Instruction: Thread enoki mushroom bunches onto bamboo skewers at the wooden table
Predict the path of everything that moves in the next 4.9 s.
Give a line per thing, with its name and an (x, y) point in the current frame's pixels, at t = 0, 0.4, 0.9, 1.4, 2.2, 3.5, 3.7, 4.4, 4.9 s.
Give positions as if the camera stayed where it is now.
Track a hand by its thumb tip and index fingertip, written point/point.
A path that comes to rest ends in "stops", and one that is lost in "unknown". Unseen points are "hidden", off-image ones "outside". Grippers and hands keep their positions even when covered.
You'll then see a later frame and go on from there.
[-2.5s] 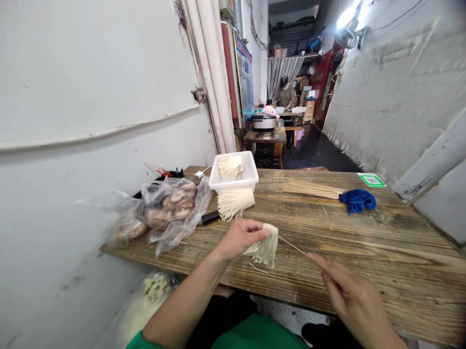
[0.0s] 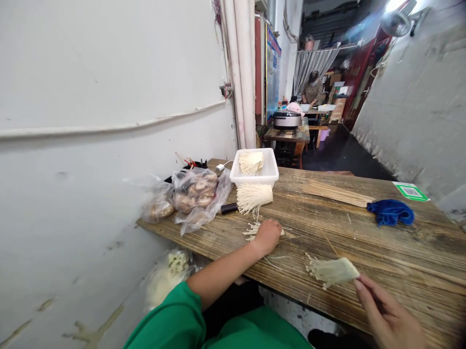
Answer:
bamboo skewer: (342, 264) (335, 263) (310, 242) (311, 243) (313, 245) stops
smaller enoki mushroom bunch: (335, 271) (330, 272) (318, 255) (319, 257) (321, 261) stops
wider enoki mushroom bunch: (261, 232) (265, 215) (269, 228) (274, 232) (274, 233) (275, 232) stops
left hand: (279, 231)/(280, 232) (273, 215)/(276, 215) (273, 212)/(276, 212) (280, 219)/(283, 219) (281, 221)/(284, 223) (284, 222)/(286, 224) (285, 222)/(288, 226) (288, 222)/(288, 226) (289, 224)/(289, 225)
right hand: (358, 291)/(355, 277) (351, 288)/(348, 275) (336, 262)/(325, 251) (339, 265)/(326, 253) (343, 269)/(331, 257) stops

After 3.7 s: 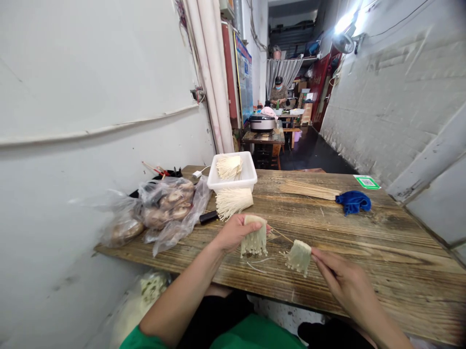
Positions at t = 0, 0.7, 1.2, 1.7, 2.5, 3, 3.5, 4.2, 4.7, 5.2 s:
bamboo skewer: (292, 242) (293, 241) (294, 243) (297, 245) (301, 246) (302, 246) stops
smaller enoki mushroom bunch: (299, 257) (301, 258) (301, 258) (304, 259) (307, 261) (310, 261) stops
wider enoki mushroom bunch: (254, 238) (255, 237) (256, 239) (257, 240) (260, 243) (259, 244) (258, 244) (258, 245) (259, 246) (260, 248)
left hand: (264, 225)/(267, 228) (267, 225)/(268, 228) (268, 226)/(269, 227) (270, 232)/(272, 230) (273, 236)/(275, 235) (274, 235)/(274, 232) (272, 233)/(273, 232) (272, 235)/(274, 234) (274, 236)/(275, 235) (276, 240)/(278, 239)
right hand: (319, 260)/(307, 251) (319, 260)/(308, 252) (320, 262)/(309, 253) (324, 263)/(311, 256) (328, 259)/(315, 253) (333, 262)/(320, 254) stops

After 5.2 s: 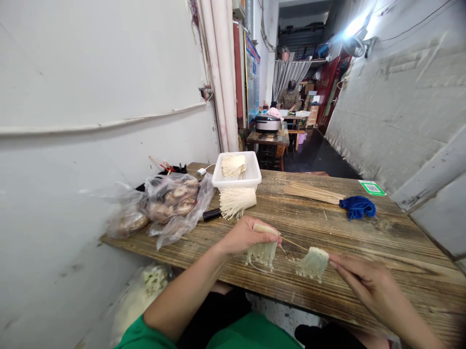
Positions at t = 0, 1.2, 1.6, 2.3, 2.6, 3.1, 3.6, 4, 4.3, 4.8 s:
bamboo skewer: (307, 250) (306, 252) (306, 254) (307, 253) (310, 254) (313, 256) (314, 263) (311, 262) (311, 254) (310, 263)
smaller enoki mushroom bunch: (314, 264) (310, 269) (313, 271) (316, 271) (316, 272) (319, 273) (320, 274) (318, 274) (317, 268) (316, 275)
wider enoki mushroom bunch: (264, 247) (267, 252) (271, 255) (277, 254) (278, 253) (280, 258) (280, 264) (284, 268) (285, 259) (281, 265)
left hand: (279, 240)/(281, 239) (283, 244)/(285, 239) (284, 247)/(287, 242) (286, 255)/(290, 234) (281, 245)/(285, 236) (282, 243)/(286, 238) (284, 245)/(287, 243) (289, 254)/(292, 247) (288, 255)/(290, 240) (283, 251)/(285, 255)
right hand: (336, 266)/(320, 256) (334, 268)/(319, 260) (335, 268)/(319, 258) (339, 269)/(323, 260) (342, 270)/(325, 264) (346, 275)/(327, 263) (349, 279)/(326, 265) (343, 274)/(321, 262) (342, 269)/(323, 257) (344, 282)/(322, 262)

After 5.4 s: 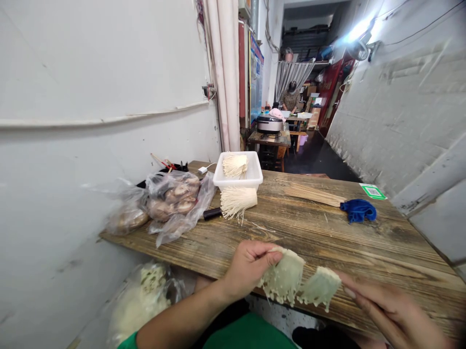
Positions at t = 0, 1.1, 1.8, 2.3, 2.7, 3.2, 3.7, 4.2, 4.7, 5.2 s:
bamboo skewer: (315, 269) (319, 271) (322, 267) (322, 265) (319, 267) (321, 269) (319, 265) (316, 265) (321, 267) (298, 243)
smaller enoki mushroom bunch: (320, 287) (328, 284) (332, 284) (330, 284) (328, 286) (331, 286) (328, 286) (325, 287) (312, 286) (292, 239)
wider enoki mushroom bunch: (285, 275) (289, 282) (291, 277) (291, 274) (290, 279) (292, 280) (290, 276) (287, 275) (289, 283) (280, 230)
left hand: (283, 255)/(290, 256) (282, 257)/(289, 257) (279, 250)/(286, 251) (281, 252)/(287, 249) (287, 259)/(293, 256) (286, 257)/(294, 255) (284, 257)/(291, 252) (286, 254)/(293, 253) (294, 262)/(301, 258) (271, 228)/(274, 219)
right hand: (353, 295)/(332, 268) (360, 292)/(337, 269) (364, 289)/(341, 267) (361, 289)/(340, 267) (357, 288)/(335, 268) (359, 288)/(337, 269) (356, 288)/(335, 266) (354, 289)/(333, 265) (329, 277)/(309, 263) (304, 253)/(295, 241)

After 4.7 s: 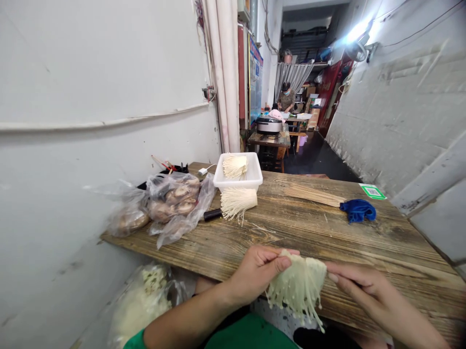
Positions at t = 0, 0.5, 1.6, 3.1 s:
bamboo skewer: (320, 267) (298, 242) (264, 244) hidden
smaller enoki mushroom bunch: (312, 285) (292, 239) (276, 231) (233, 168)
wider enoki mushroom bunch: (289, 282) (280, 230) (270, 218) (231, 160)
left hand: (294, 261)/(301, 258) (271, 228)/(274, 219) (248, 211)/(268, 208) (214, 250)/(215, 264)
right hand: (329, 277)/(309, 263) (304, 253)/(295, 240) (275, 262)/(267, 254) (238, 159)/(241, 160)

